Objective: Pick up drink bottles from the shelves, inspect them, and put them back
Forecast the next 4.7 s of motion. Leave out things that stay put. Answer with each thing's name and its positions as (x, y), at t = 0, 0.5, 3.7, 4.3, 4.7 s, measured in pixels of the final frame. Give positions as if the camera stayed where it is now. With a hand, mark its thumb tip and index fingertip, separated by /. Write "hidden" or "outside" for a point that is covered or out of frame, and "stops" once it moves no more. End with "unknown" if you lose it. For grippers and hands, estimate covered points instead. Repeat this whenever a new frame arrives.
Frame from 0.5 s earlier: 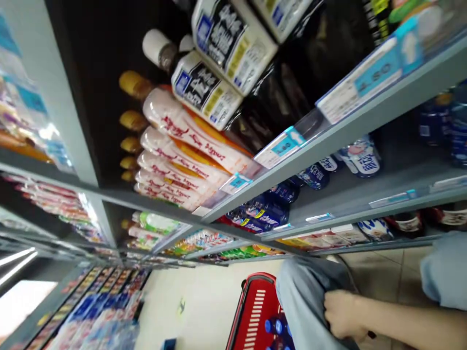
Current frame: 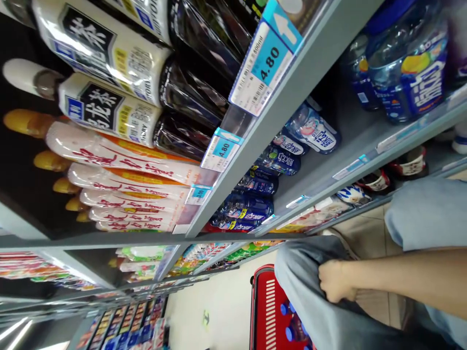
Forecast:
white and orange Jianlibao bottle with yellow cap: hidden (238, 340) (276, 228) (274, 234) (271, 231)
right hand: (350, 299)/(345, 294) (342, 293)/(341, 296) (294, 249)/(298, 226) (283, 253)/(285, 241) (284, 250)/(287, 241)

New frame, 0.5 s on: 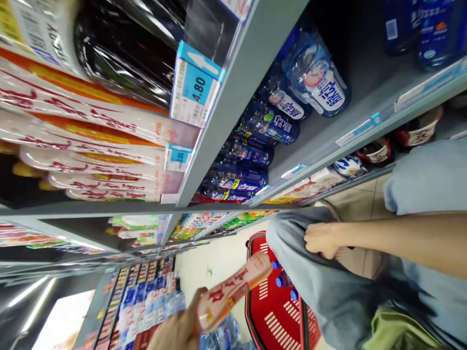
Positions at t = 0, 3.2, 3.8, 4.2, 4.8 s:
white and orange Jianlibao bottle with yellow cap: (232, 291) (268, 198) (266, 203) (263, 200) (263, 200)
left hand: (189, 330)/(206, 290) (232, 188)/(245, 169) (234, 183)/(246, 164) (229, 183)/(243, 161) (235, 181)/(247, 165)
right hand: (327, 253)/(326, 256) (286, 217)/(291, 196) (274, 220)/(277, 210) (276, 218)/(279, 210) (271, 218)/(279, 213)

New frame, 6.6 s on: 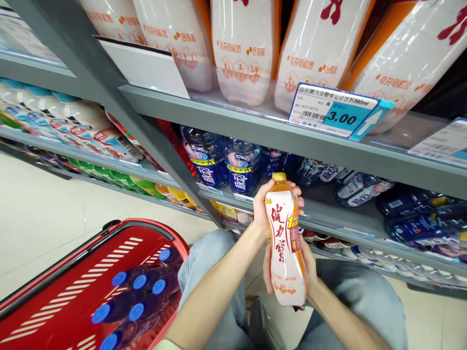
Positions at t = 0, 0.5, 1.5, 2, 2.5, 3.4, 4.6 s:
white and orange Jianlibao bottle with yellow cap: (285, 241) (287, 238) (286, 239) (285, 225) (296, 216) (296, 237) (300, 235)
left hand: (275, 181)/(293, 186) (279, 180)/(297, 185) (281, 183)/(300, 188) (291, 185)/(296, 192) (326, 202)/(314, 185) (298, 191)/(308, 192) (298, 203)/(307, 199)
right hand: (296, 232)/(267, 256) (298, 227)/(267, 243) (300, 233)/(268, 248) (289, 230)/(277, 231) (293, 223)/(286, 217) unknown

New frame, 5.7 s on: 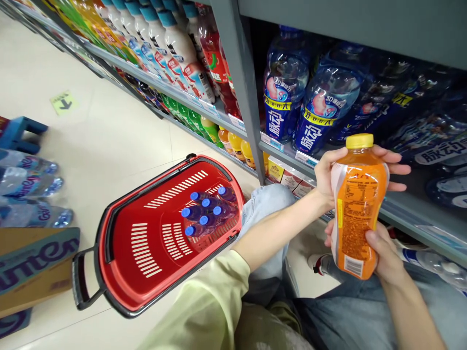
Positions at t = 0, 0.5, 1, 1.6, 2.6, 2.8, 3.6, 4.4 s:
white and orange Jianlibao bottle with yellow cap: (358, 209) (369, 201) (366, 210) (367, 230) (358, 232) (356, 231) (367, 238) (362, 238)
left hand: (340, 142)/(380, 153) (386, 162)/(399, 162) (399, 161)/(407, 167) (384, 164)/(414, 157) (383, 157)/(405, 155) (396, 163)/(404, 166) (385, 169)/(389, 166) (392, 166)/(390, 161)
right hand: (364, 229)/(339, 219) (337, 217)/(357, 199) (342, 223)/(342, 213) (382, 242)/(339, 224) (381, 232)/(324, 223) (383, 224)/(323, 213) (384, 217)/(351, 234) (386, 219)/(344, 230)

